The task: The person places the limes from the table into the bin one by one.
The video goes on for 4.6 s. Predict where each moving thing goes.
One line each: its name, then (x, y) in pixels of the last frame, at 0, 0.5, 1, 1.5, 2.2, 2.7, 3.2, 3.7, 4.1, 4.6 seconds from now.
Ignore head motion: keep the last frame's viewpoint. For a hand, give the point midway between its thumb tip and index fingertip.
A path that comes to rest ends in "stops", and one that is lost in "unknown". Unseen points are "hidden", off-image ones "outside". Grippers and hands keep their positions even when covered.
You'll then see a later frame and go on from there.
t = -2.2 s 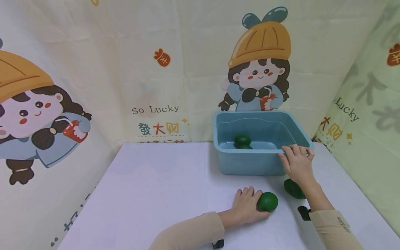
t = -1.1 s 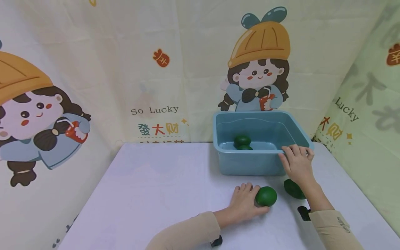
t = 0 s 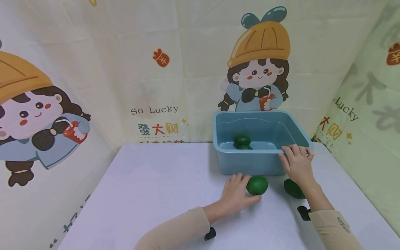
green lime: (257, 185) (255, 182) (256, 180) (257, 177) (256, 172) (257, 169) (257, 163) (257, 157) (254, 151) (251, 146)
left hand: (257, 189) (256, 187) (256, 184) (258, 181) (256, 176) (257, 173) (258, 167) (256, 161) (254, 154) (251, 150)

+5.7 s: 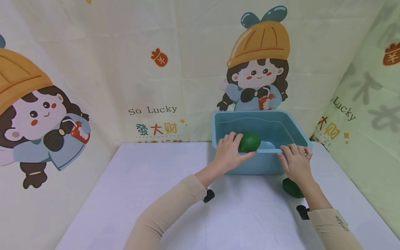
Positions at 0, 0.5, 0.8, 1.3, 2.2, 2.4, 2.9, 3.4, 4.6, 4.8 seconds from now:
green lime: (249, 142) (250, 142) (250, 140) (250, 140) (249, 137) (249, 135) (249, 134) (249, 134) hidden hidden
left hand: (249, 146) (250, 144) (250, 144) (250, 143) (249, 139) (250, 139) (249, 137) stops

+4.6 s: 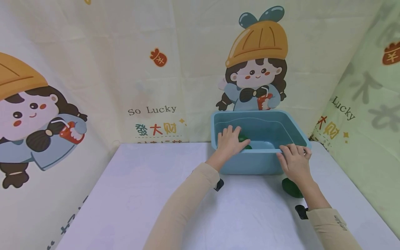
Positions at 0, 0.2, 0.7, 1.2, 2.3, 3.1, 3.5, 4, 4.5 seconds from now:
left hand: (246, 135) (246, 135) (245, 135) (243, 136) (240, 145) (235, 151) stops

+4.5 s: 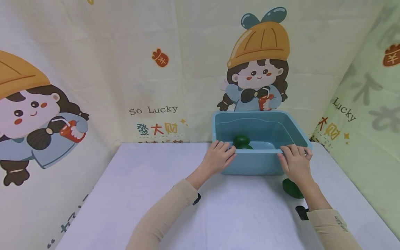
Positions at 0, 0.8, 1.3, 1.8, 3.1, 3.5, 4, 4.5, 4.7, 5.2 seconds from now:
right hand: (283, 153) (282, 152) (282, 152) (281, 154) (300, 160) (310, 165) (321, 171) (317, 175) (312, 177) (307, 180)

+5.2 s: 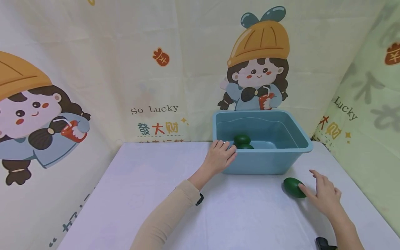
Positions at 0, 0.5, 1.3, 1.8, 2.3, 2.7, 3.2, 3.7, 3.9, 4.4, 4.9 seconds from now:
green lime: (295, 187) (295, 187) (295, 187) (295, 187) (296, 187) (295, 187) (295, 186) (294, 186) (295, 184) (299, 182) (300, 179)
right hand: (308, 179) (305, 181) (301, 184) (299, 187) (299, 189) (299, 189) (298, 189) (297, 188) (298, 186) (302, 184) (304, 182)

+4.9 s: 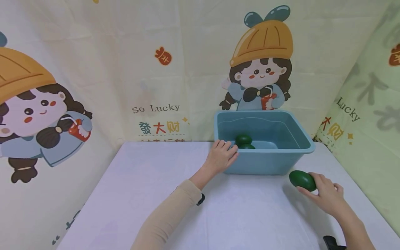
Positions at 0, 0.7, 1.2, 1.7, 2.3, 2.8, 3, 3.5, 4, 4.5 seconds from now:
green lime: (302, 181) (305, 176) (305, 172) (304, 169) (302, 164) (300, 158) (299, 156) (298, 151) (295, 145) (289, 141)
right hand: (306, 183) (307, 178) (307, 174) (306, 171) (304, 166) (302, 161) (302, 158) (300, 153) (297, 146) (292, 141)

